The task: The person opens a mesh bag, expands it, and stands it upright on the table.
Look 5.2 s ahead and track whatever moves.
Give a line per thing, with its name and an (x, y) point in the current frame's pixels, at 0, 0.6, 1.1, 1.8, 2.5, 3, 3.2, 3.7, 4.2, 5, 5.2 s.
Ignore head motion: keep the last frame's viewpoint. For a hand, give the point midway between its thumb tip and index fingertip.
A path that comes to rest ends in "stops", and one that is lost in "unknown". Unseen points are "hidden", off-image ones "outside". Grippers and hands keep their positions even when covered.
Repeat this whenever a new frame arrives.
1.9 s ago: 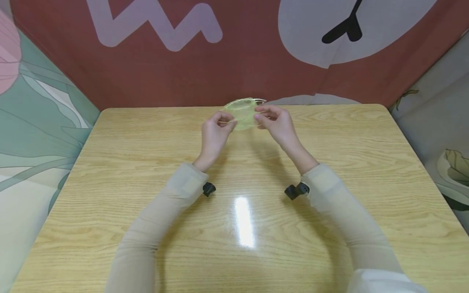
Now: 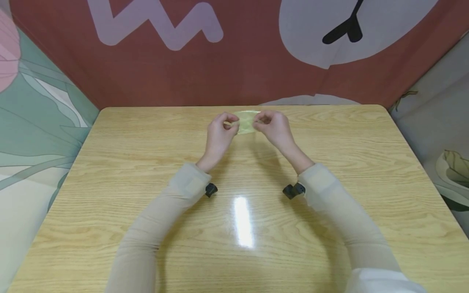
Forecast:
light green mesh drawstring bag: (246, 122) (247, 121) (246, 121) (247, 115) (246, 103) (245, 96) (242, 97) (241, 101) stops
left hand: (240, 122) (240, 124) (238, 119) (235, 120) (233, 112) (229, 110) stops
right hand: (256, 122) (262, 121) (259, 116) (260, 121) (262, 111) stops

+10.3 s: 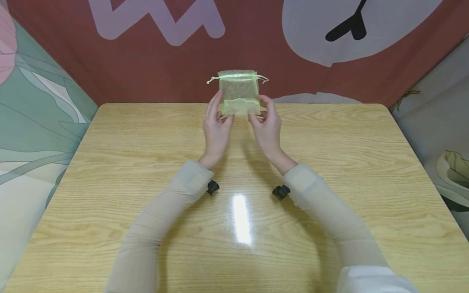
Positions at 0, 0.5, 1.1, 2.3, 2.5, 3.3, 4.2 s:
light green mesh drawstring bag: (240, 93) (240, 95) (240, 95) (240, 104) (242, 103) (241, 100) (244, 109)
left hand: (229, 101) (231, 103) (232, 104) (235, 112) (233, 112) (232, 108) (234, 113)
right hand: (255, 102) (260, 101) (255, 106) (259, 113) (262, 112) (251, 116) (266, 100)

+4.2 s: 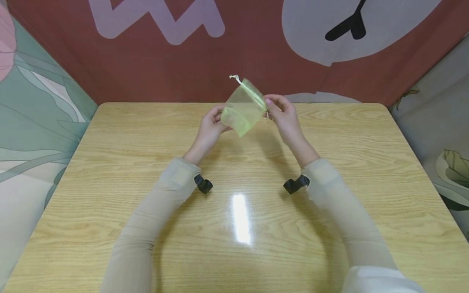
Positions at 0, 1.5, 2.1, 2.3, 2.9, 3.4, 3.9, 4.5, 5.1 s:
light green mesh drawstring bag: (244, 108) (245, 118) (244, 131) (244, 133) (246, 134) (244, 135) stops
left hand: (234, 112) (228, 110) (245, 120) (242, 122) (238, 126) (239, 127) (241, 133) (239, 135) (233, 132)
right hand: (266, 99) (263, 106) (253, 120) (252, 122) (258, 124) (253, 132) (255, 135) (254, 141) (255, 140)

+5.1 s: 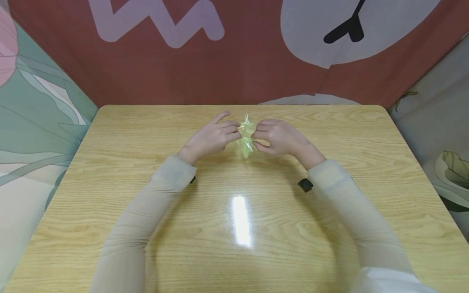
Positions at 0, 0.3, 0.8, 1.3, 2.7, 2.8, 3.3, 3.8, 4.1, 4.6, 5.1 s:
left hand: (232, 134) (232, 134) (237, 133) (240, 130) (237, 132) (236, 131) (235, 138) (232, 137) (233, 136) (235, 145) (233, 139)

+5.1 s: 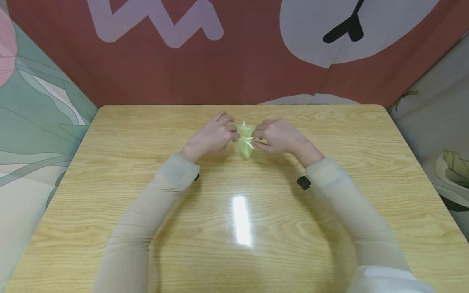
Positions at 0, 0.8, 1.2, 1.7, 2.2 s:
light green mesh drawstring bag: (245, 141) (242, 135) stops
left hand: (233, 139) (234, 131) (232, 128) stops
right hand: (256, 142) (252, 138) stops

